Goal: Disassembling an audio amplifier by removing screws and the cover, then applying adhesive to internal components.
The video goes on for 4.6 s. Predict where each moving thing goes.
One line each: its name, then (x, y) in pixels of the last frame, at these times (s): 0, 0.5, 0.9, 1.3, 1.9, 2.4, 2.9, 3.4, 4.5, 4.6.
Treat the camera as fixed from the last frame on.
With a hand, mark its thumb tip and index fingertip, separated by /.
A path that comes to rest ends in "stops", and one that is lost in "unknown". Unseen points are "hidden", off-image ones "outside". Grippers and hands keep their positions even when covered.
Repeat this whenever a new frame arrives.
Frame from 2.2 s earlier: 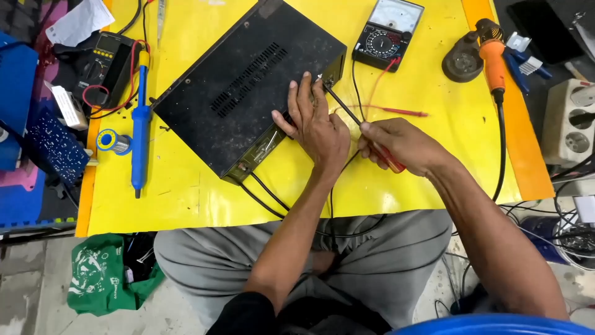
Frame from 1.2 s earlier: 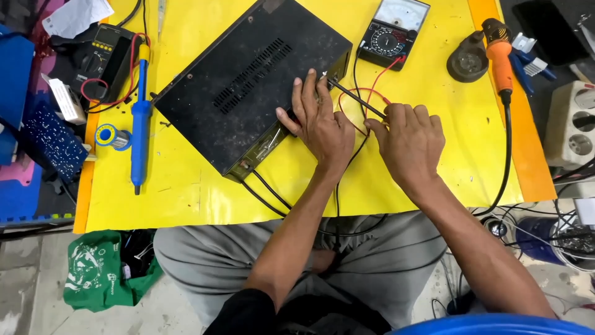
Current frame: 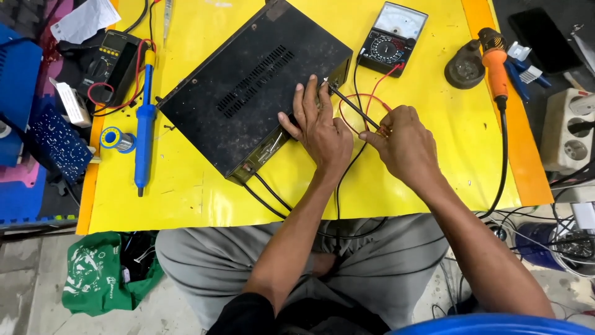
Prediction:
red-handled screwdriver with black shaft: (369, 121) (370, 121) (369, 121) (367, 122) (360, 115) (362, 117) (361, 56) (361, 53) (386, 57) (369, 83)
clear-handled tester screwdriver: (167, 19) (167, 19) (167, 19) (167, 19) (167, 19) (167, 19) (167, 19) (167, 19) (297, 26) (287, 64)
left hand: (330, 123)/(326, 84) (328, 123)/(326, 87) (327, 122)/(326, 85) (331, 122)/(327, 83) (331, 121)/(321, 81) (293, 113)/(284, 78) (241, 82)/(243, 60) (167, 38)/(158, 32) (302, 82)/(306, 67) (323, 88)/(323, 75)
right hand: (369, 135)/(388, 129) (373, 136)/(393, 133) (371, 134)/(388, 136) (372, 132)/(379, 143) (369, 124)/(378, 131) (365, 130)/(384, 122) (350, 66)/(354, 55) (350, 67)/(351, 51) (364, 71)/(359, 67) (348, 96)/(343, 86)

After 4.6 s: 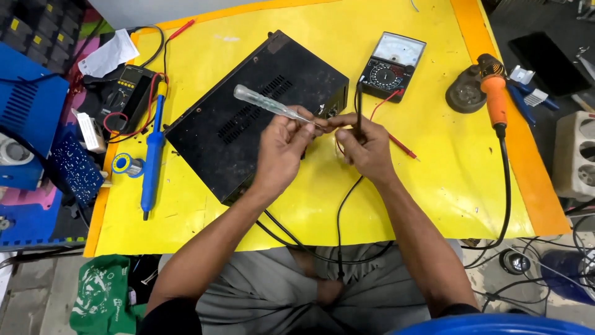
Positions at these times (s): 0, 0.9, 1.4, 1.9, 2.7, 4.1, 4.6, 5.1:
red-handled screwdriver with black shaft: (359, 119) (363, 104) (363, 103) (362, 147) (359, 155) (366, 148) (368, 149) (370, 145)
clear-handled tester screwdriver: (276, 107) (294, 92) (314, 94) (305, 92) (296, 94) (305, 108) stops
left hand: (312, 127)/(312, 115) (310, 105)/(317, 98) (325, 107)/(329, 104) (326, 101)/(316, 112) (318, 106)/(324, 104) (320, 111)/(325, 111) stops
right hand: (339, 132)/(334, 123) (352, 120)/(348, 122) (353, 119)/(351, 118) (370, 168)/(367, 147) (368, 172)/(365, 155) (380, 158)/(368, 151) (383, 161)/(371, 149) (376, 153)/(379, 145)

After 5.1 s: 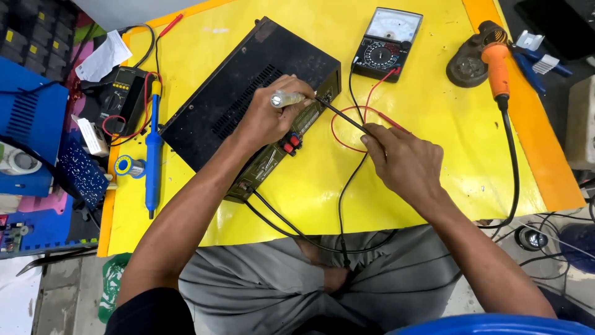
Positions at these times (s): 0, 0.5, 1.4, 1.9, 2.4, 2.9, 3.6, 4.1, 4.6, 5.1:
red-handled screwdriver with black shaft: (361, 128) (358, 128) (359, 126) (359, 135) (349, 147) (326, 151) (346, 116) (350, 126) (353, 139) (346, 140)
clear-handled tester screwdriver: (292, 99) (283, 88) (282, 86) (278, 100) (307, 93) (307, 120) (308, 103) (288, 83) (290, 80) (314, 65)
left hand: (308, 98)/(311, 101) (304, 93)/(309, 93) (303, 99)/(308, 94) (301, 100)/(308, 99) (297, 92)/(306, 78) (312, 105)/(312, 92) (297, 88)/(289, 70) (302, 95)/(304, 88) (303, 91)/(308, 90) (314, 87)/(306, 91)
right hand: (366, 136)/(370, 128) (365, 139)/(362, 128) (372, 140)/(364, 123) (368, 139)/(353, 132) (350, 152)/(338, 146) (311, 165)/(311, 149) (329, 124)/(325, 126) (337, 141)/(345, 135) (340, 153)/(343, 147) (350, 158)/(348, 151)

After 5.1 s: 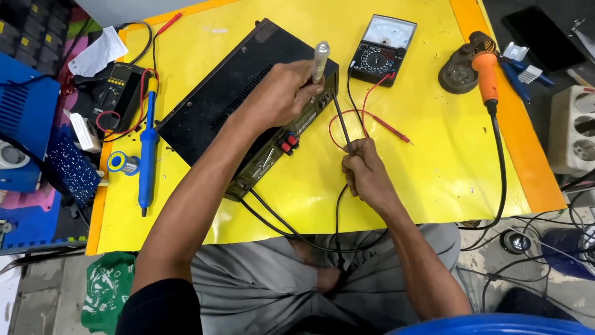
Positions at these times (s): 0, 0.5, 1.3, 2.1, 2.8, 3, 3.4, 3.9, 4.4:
red-handled screwdriver with black shaft: (347, 141) (348, 144) (353, 141) (352, 136) (355, 140) (355, 138) stops
clear-handled tester screwdriver: (319, 67) (301, 66) (298, 67) (291, 71) (307, 85) (304, 82) (306, 84) (303, 85) (297, 88)
left hand: (318, 88)/(310, 92) (310, 88)/(311, 86) (311, 83)/(314, 80) (305, 92)/(307, 90) (314, 96)/(315, 90) (312, 95)/(316, 90) (315, 98)/(314, 95) (315, 98)/(314, 94) (309, 99)/(309, 101)
right hand: (350, 159)/(348, 152) (354, 164)/(352, 145) (365, 146)/(350, 140) (364, 144)/(358, 143) (369, 146)/(358, 147) (369, 147)/(358, 143) (363, 151)/(358, 139) (357, 151)/(361, 139) (362, 144)/(352, 137)

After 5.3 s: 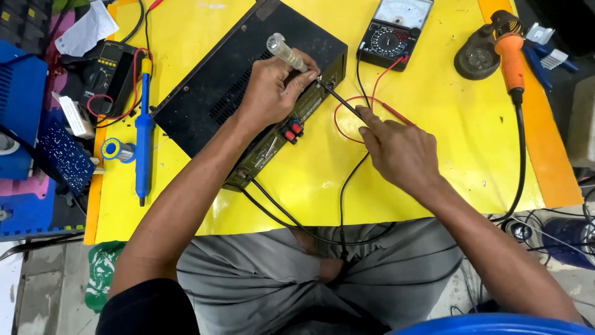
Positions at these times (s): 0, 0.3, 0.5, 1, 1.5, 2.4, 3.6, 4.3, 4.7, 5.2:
clear-handled tester screwdriver: (292, 58) (290, 57) (290, 57) (286, 52) (286, 50) (284, 47) stops
right hand: (368, 130)/(366, 108) (373, 129)/(366, 104) (367, 134)/(363, 114) (368, 124)/(355, 115) (369, 126)/(353, 113) (366, 127)/(355, 102) (369, 121)/(359, 97) (369, 126)/(355, 105) (378, 116)/(358, 86) (373, 126)/(360, 94)

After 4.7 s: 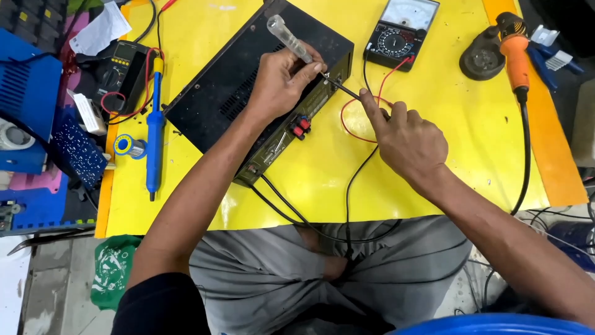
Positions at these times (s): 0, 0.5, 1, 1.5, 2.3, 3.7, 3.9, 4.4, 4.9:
red-handled screwdriver with black shaft: (368, 104) (367, 106) (366, 113) (371, 118) (370, 105) (369, 117) (371, 118) (373, 107) (367, 107)
right hand: (388, 116)/(369, 85) (382, 125)/(370, 94) (371, 126)/(355, 112) (376, 122)/(356, 112) (374, 121)/(364, 94) (382, 127)/(373, 124) (384, 127)/(369, 122) (383, 119)/(379, 97) (376, 123)/(370, 105)

